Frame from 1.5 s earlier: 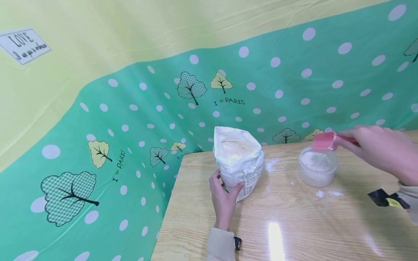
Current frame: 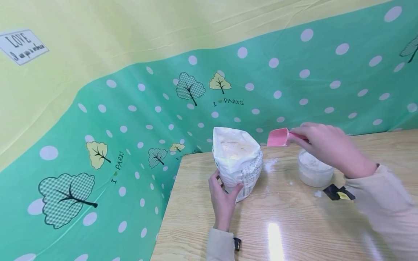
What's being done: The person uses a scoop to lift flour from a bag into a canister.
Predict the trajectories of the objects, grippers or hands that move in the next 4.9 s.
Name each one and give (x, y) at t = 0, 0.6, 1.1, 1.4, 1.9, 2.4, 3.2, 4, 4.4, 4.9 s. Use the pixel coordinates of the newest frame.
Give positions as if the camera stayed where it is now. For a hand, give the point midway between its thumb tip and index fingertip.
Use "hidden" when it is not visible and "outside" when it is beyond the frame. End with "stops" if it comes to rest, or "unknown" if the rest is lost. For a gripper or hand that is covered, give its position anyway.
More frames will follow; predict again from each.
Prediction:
pink plastic scoop: (282, 137) (267, 138) (259, 142) (255, 143) (248, 145) (244, 146) (239, 147) (235, 147) stops
right hand: (288, 141) (273, 142) (263, 145) (259, 145) (253, 147) (248, 151) (245, 151) (238, 150) (237, 150) (236, 148)

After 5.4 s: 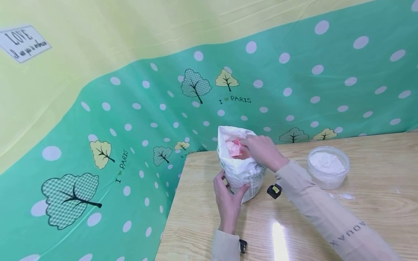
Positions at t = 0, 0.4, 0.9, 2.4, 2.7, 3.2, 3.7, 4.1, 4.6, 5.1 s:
pink plastic scoop: (237, 146) (237, 147) (236, 148) (245, 143) (246, 142) (252, 142) (260, 143) (270, 144) (284, 147) (298, 148)
right hand: (239, 148) (239, 147) (237, 150) (250, 143) (252, 142) (259, 141) (267, 143) (278, 145) (294, 148) (309, 151)

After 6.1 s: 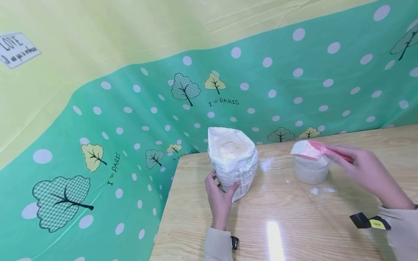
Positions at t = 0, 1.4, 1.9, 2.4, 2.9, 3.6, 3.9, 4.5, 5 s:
pink plastic scoop: (313, 150) (330, 152) (327, 151) (327, 150) (330, 148) (329, 148) (324, 149) (311, 146) (297, 153)
right hand: (328, 153) (338, 155) (338, 155) (341, 154) (341, 153) (339, 151) (334, 150) (327, 155) (312, 162)

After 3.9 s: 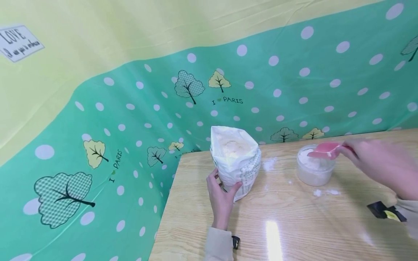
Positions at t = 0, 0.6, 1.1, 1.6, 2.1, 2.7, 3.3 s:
pink plastic scoop: (329, 151) (316, 148) (302, 154) (282, 167) (278, 177) stops
right hand: (340, 152) (333, 157) (316, 164) (294, 176) (287, 185) stops

